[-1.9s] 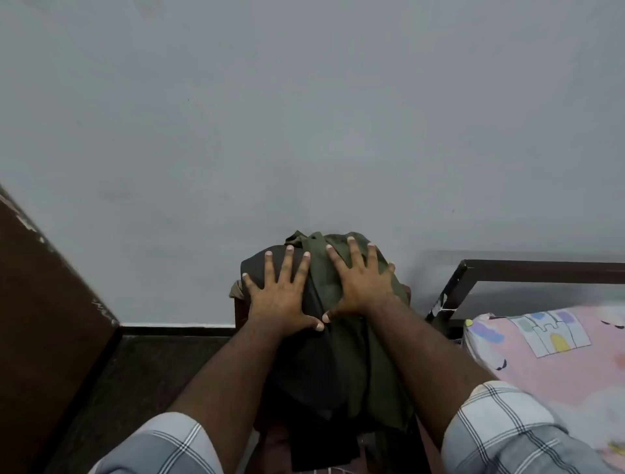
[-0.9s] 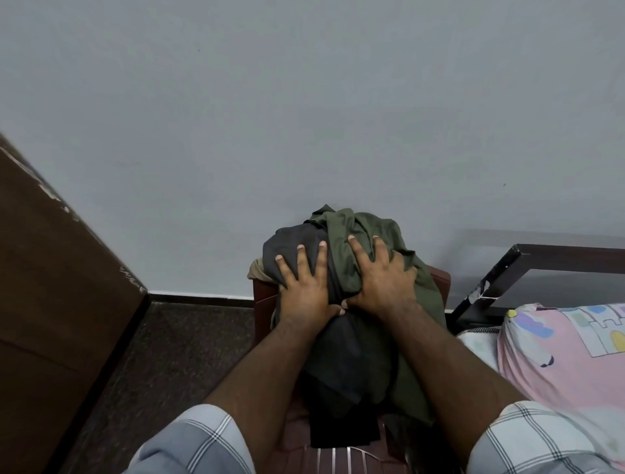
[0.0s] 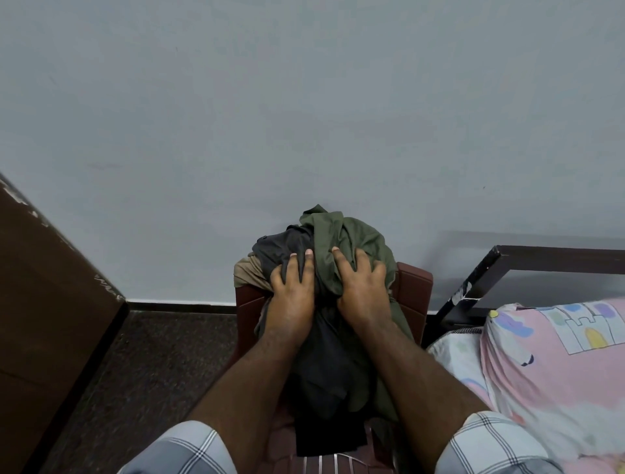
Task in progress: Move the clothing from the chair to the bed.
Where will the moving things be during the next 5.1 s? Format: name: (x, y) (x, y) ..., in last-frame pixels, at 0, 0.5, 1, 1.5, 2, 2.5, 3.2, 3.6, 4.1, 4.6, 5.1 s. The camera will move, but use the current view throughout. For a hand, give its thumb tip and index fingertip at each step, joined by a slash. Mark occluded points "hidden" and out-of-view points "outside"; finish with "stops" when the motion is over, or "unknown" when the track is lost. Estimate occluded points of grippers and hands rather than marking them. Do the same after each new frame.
bundle of olive green and grey clothes: (332, 311) (330, 314) (330, 318) (312, 366) (301, 371) (312, 462) outside hidden hidden hidden hidden
left hand: (309, 295)/(302, 251) (301, 285)/(310, 265) (294, 258)/(312, 254) (284, 299)/(296, 299) (294, 318)/(299, 310) (298, 384)/(312, 329) outside unknown
right hand: (346, 290)/(339, 246) (348, 285)/(338, 261) (358, 256)/(343, 240) (313, 328)/(318, 260) (325, 295)/(325, 283) (350, 343)/(346, 322) outside unknown

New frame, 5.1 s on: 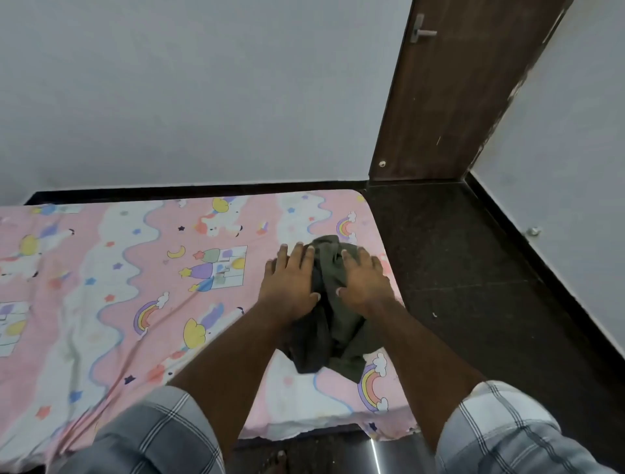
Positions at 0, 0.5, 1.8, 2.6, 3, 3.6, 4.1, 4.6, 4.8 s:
bundle of olive green and grey clothes: (330, 308) (326, 330) stops
left hand: (319, 293)/(308, 244) (308, 308)/(285, 263) unknown
right hand: (337, 291)/(346, 250) (306, 311)/(320, 264) unknown

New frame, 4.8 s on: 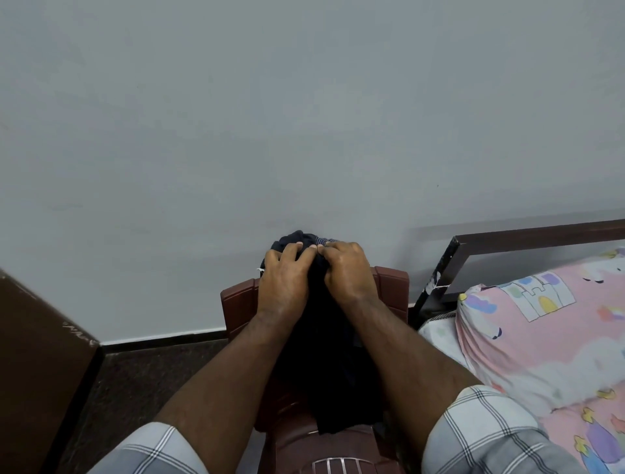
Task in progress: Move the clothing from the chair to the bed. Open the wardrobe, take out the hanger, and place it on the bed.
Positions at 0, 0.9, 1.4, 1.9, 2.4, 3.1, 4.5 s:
bundle of black and blue checked clothes: (325, 332) outside hidden hidden hidden hidden hidden
left hand: (305, 268)/(313, 248) (525, 318)/(550, 268) unknown
right hand: (329, 257)/(318, 251) (588, 299)/(560, 271) unknown

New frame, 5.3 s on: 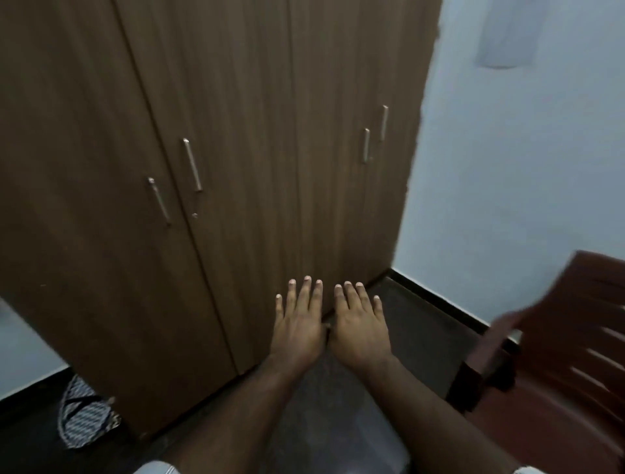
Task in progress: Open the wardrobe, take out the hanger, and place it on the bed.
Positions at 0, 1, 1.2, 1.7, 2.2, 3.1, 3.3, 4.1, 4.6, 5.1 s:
wooden wardrobe door with lower handle: (98, 215) (98, 215) (98, 215) (70, 150) (74, 170) (12, 208) outside outside outside outside
left hand: (330, 320)/(316, 278) (148, 192)/(148, 192) (122, 182)/(148, 191) (110, 188)/(152, 199) (99, 202)/(147, 215) outside/(65, 249) outside/(22, 282) outside outside/(30, 287) (137, 197)/(167, 208)
right hand: (326, 327)/(340, 288) (173, 183)/(166, 187) (173, 173)/(158, 187) (181, 183)/(161, 197) (206, 176)/(188, 187) (108, 220)/(69, 245) (43, 249)/(3, 276) outside (43, 264)/(31, 283) (195, 192)/(185, 203)

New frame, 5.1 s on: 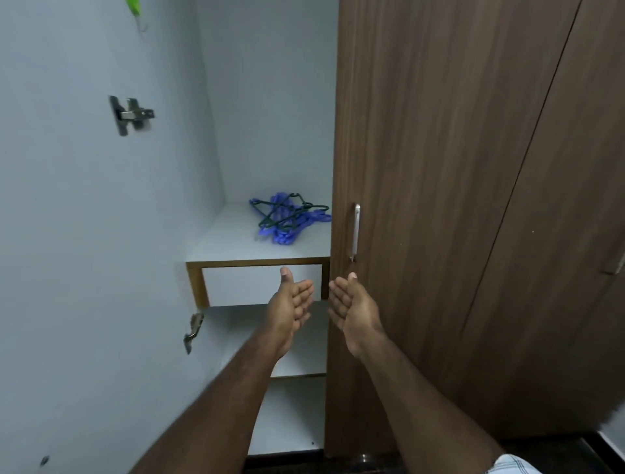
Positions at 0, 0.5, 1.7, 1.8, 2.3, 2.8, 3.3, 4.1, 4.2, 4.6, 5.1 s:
wooden wardrobe door with higher handle and lock: (420, 225) (420, 225) (444, 250) (449, 251) (512, 266) (542, 272) (573, 283) (573, 283) (573, 283) (573, 283) hidden
left hand: (287, 269)/(313, 282) (302, 204)/(326, 221) (354, 249)/(404, 289) (369, 254)/(420, 297) (470, 279)/(536, 336) (549, 285)/(617, 344) (532, 289)/(591, 339) (337, 241)/(352, 253) (315, 236)/(323, 243) (266, 212)/(273, 217) (251, 205)/(258, 219)
right hand: (348, 276)/(334, 280) (389, 213)/(365, 223) (511, 271)/(457, 277) (529, 281)/(475, 283) (616, 363)/(599, 338) outside outside (414, 261)/(400, 267) (382, 250)/(373, 257) (321, 225)/(316, 233) (314, 216)/(304, 234)

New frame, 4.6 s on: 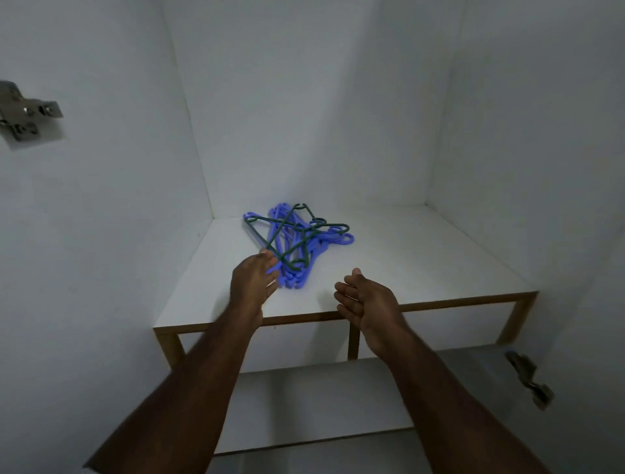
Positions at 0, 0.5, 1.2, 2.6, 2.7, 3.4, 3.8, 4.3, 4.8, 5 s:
left hand: (268, 252)/(277, 256) (245, 236)/(255, 252) (267, 238)/(284, 250) (276, 243)/(284, 252) (277, 243)/(285, 252) (278, 244)/(278, 265) (273, 254)/(274, 251) (273, 253)/(277, 249) (274, 242)/(288, 251) (284, 247)/(288, 249)
right hand: (351, 273)/(342, 280) (334, 246)/(319, 268) (313, 232)/(303, 252) (299, 250)/(297, 252) (295, 249)/(295, 251) (296, 258)/(299, 251) (293, 264)/(298, 255) (302, 256)/(303, 262) stops

